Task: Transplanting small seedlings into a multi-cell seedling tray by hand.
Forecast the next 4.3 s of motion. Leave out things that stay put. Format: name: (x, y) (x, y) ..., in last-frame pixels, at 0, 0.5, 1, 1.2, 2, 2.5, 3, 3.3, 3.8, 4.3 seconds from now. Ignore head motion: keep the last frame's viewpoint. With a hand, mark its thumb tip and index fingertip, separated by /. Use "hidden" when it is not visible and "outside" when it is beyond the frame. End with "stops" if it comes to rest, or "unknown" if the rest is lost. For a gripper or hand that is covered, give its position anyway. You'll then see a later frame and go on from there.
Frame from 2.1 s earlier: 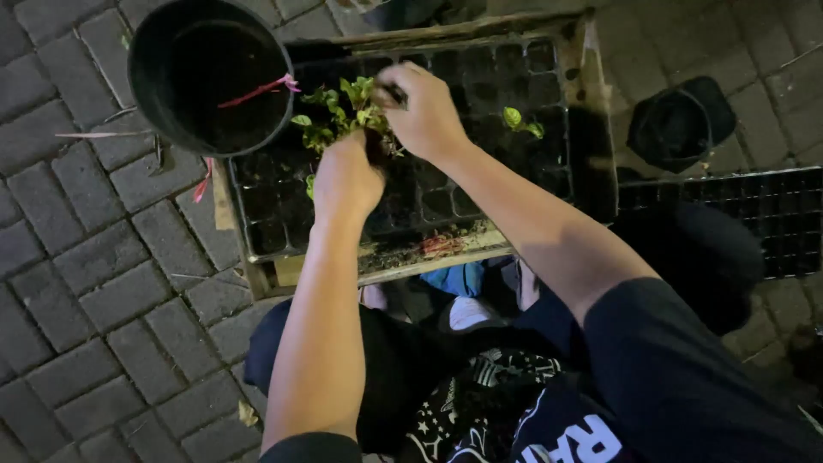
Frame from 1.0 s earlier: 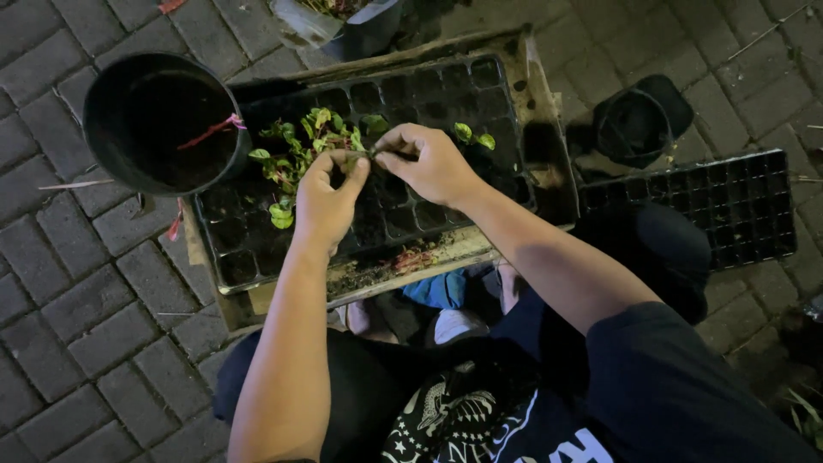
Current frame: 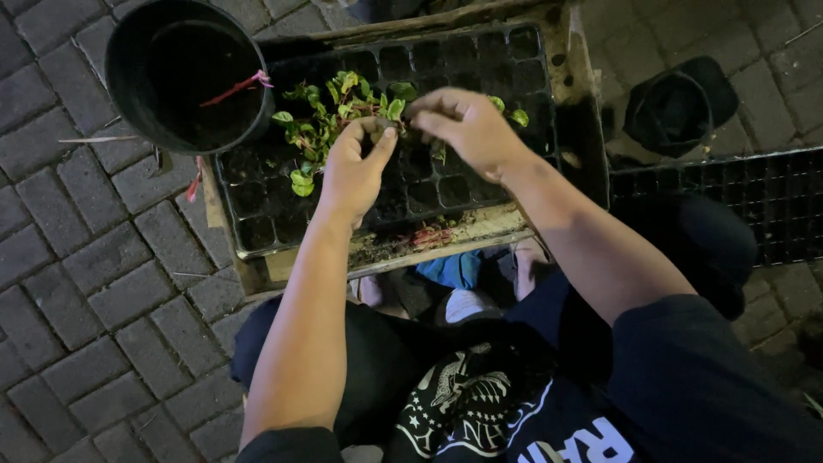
small green-leaved seedling: (399, 113) (418, 108) (408, 118) (410, 120) (473, 100) (476, 104) (473, 106) (473, 108) (473, 110) hidden
left hand: (385, 131)/(392, 131) (388, 131)/(385, 116) (397, 142)/(397, 141) (398, 149)/(398, 144) (382, 128)/(378, 121) (386, 131)/(379, 126) (380, 127)/(376, 123) (351, 112)/(352, 104) (336, 109)/(331, 105) (370, 114)/(363, 98)
right hand: (418, 119)/(411, 109) (423, 119)/(419, 104) (419, 129)/(410, 112) (421, 134)/(418, 119) (482, 111)/(478, 108) (479, 116)/(477, 113) (480, 113)/(483, 117) (458, 104)/(453, 101) (396, 116)/(387, 97) (390, 109)/(384, 103)

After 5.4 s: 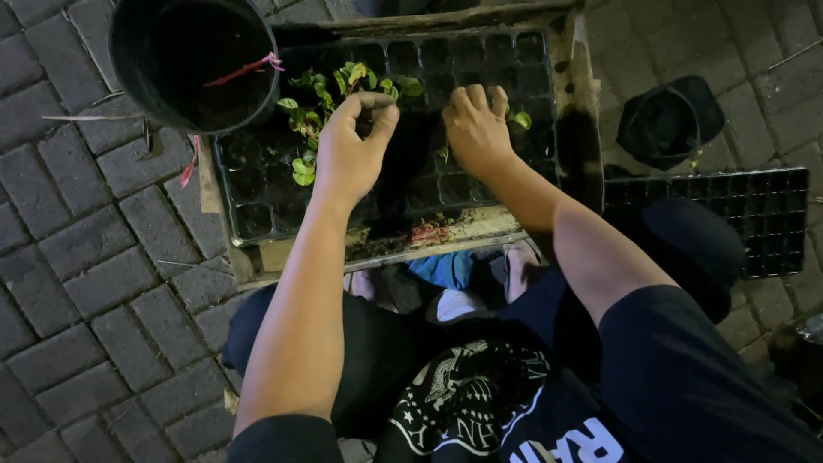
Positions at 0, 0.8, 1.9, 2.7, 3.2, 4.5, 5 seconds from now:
red-stemmed seedling with pale leaves: hidden hidden (403, 91) (400, 68) (486, 131) hidden hidden
red-stemmed green seedling: hidden hidden hidden hidden hidden (414, 113) (428, 101)
left hand: (393, 115)/(391, 108) (388, 114)/(386, 108) (376, 101)/(368, 81) (370, 104)/(363, 84) (336, 102)/(325, 84) (386, 119)/(383, 100) (335, 93)/(328, 79)
right hand: (456, 121)/(456, 115) (455, 124)/(455, 120) (418, 107)/(414, 93) (411, 78)/(414, 66) (497, 150)/(494, 150) (429, 130)/(431, 100) (427, 112)/(435, 108)

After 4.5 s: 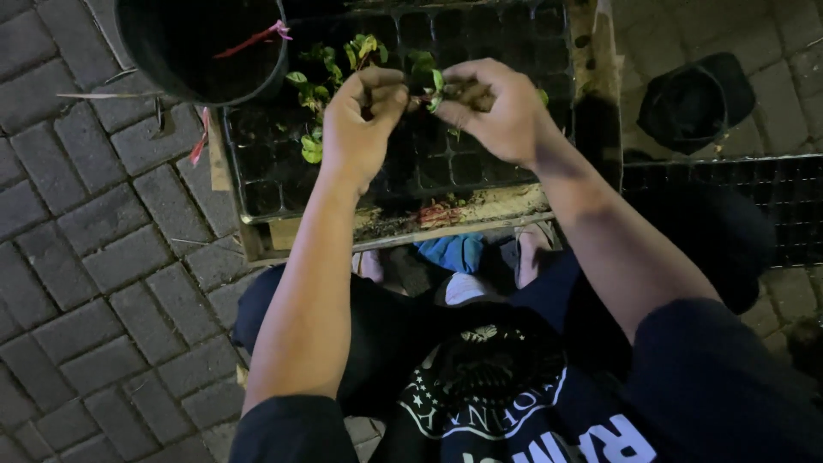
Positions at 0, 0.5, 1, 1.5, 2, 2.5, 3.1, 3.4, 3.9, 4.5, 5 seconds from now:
red-stemmed green seedling: (431, 93) (440, 81) (414, 97) (417, 106) (411, 101) hidden hidden hidden (395, 93) stops
thin reddish sprout: hidden hidden hidden hidden hidden hidden (406, 65) (392, 63) (433, 77) (459, 70) (439, 132)
left hand: (401, 98)/(399, 78) (349, 70)/(342, 55) (336, 63)/(336, 49) (336, 62)/(337, 49) (333, 62)/(333, 48) (335, 61)/(335, 51) (394, 85)/(388, 70) (387, 79)/(373, 57) (370, 76)/(361, 61) (366, 78)/(359, 62) (359, 74)/(353, 58)
right hand: (446, 111)/(449, 79) (444, 93)/(452, 89) (435, 101)/(439, 98) (454, 103)/(448, 101) (434, 107)/(430, 102) (407, 77)/(402, 68) (418, 78)/(410, 56) (403, 91)/(406, 70) (421, 86)/(413, 73) (439, 78)/(434, 68) (446, 143)/(443, 139)

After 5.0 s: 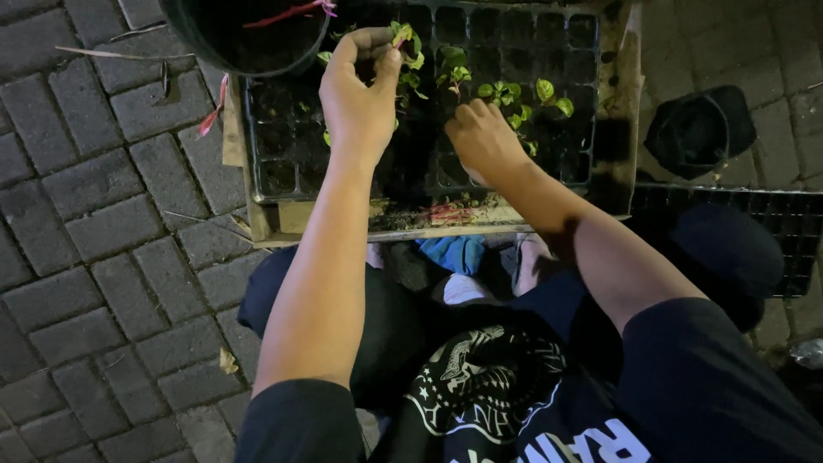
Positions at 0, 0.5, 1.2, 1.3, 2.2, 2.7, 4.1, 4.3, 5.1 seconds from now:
tiny yellow-green sprout: hidden hidden (434, 84) (434, 84) (425, 132) (424, 132) (433, 140) stops
seedling with two broad light-green leaves: hidden hidden hidden hidden hidden hidden (424, 35) (435, 45) (467, 147)
left hand: (394, 56)/(390, 38) (400, 56)/(392, 37) (421, 88)/(427, 61) (424, 88)/(429, 64) (385, 50)/(375, 30) (377, 49)/(369, 33) (412, 59)/(410, 50) (426, 73)/(424, 63) (405, 55)/(401, 39)
right hand: (463, 138)/(459, 133) (460, 138)/(459, 136) (441, 88)/(437, 74) (442, 87)/(439, 75) (426, 139)/(431, 140) (428, 139)/(431, 142) (447, 65)/(451, 47) (460, 64)/(459, 38) (478, 161)/(476, 156)

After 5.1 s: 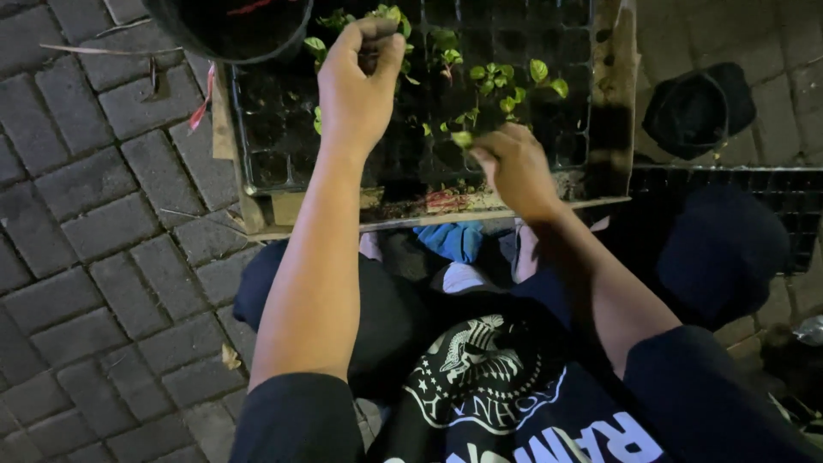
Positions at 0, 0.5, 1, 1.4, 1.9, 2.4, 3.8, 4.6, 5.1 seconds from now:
seedling with two broad light-green leaves: (464, 139) (442, 156) (451, 165) stops
red-stemmed seedling with a round leaf: hidden hidden hidden hidden hidden (388, 24) (399, 36) outside (474, 36)
left hand: (398, 45)/(394, 28) (398, 47)/(397, 37) (396, 44)/(395, 33) (399, 51)/(397, 37) (390, 44)/(388, 33) (362, 48)/(365, 29) (381, 55)/(367, 25) (387, 48)/(378, 29) (391, 48)/(381, 31)
right hand: (477, 152)/(475, 148) (454, 162)/(456, 161) (474, 95)/(474, 102) (456, 78)/(455, 72) (428, 75)/(424, 63) (407, 88)/(386, 43) (402, 76)/(402, 58) outside (491, 49)/(492, 55)

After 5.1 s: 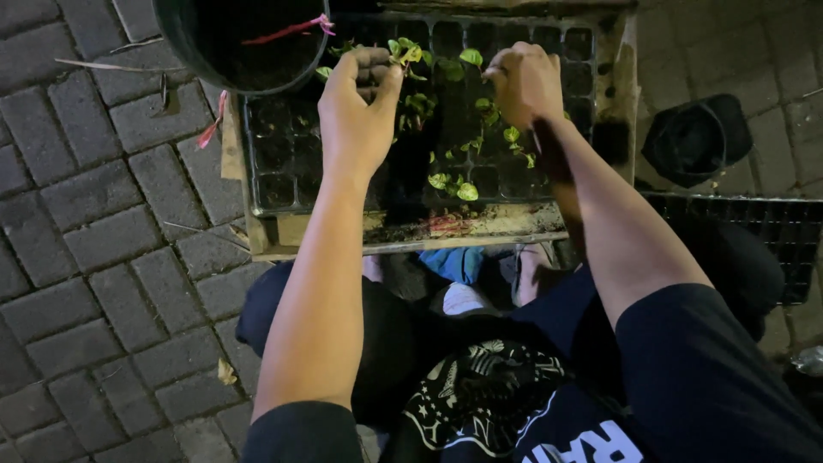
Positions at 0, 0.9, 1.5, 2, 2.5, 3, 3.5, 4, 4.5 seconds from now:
small red-stemmed sprout: hidden hidden hidden hidden (410, 72) (408, 67) (477, 41) (511, 74) hidden
left hand: (398, 75)/(388, 59) (394, 69)/(385, 53) (381, 62)/(375, 53) (396, 78)/(389, 64) (394, 79)/(392, 72) (392, 74)/(395, 64) (398, 83)/(397, 73) (420, 111)/(415, 100) (400, 90)/(395, 63)
right hand: (492, 72)/(493, 78) (482, 68)/(485, 52) (441, 117)/(426, 90) (425, 102)/(419, 87) (417, 100)/(412, 69) (411, 80)/(407, 62) (480, 57)/(481, 47) (519, 86)/(518, 83) (521, 104)/(520, 70)

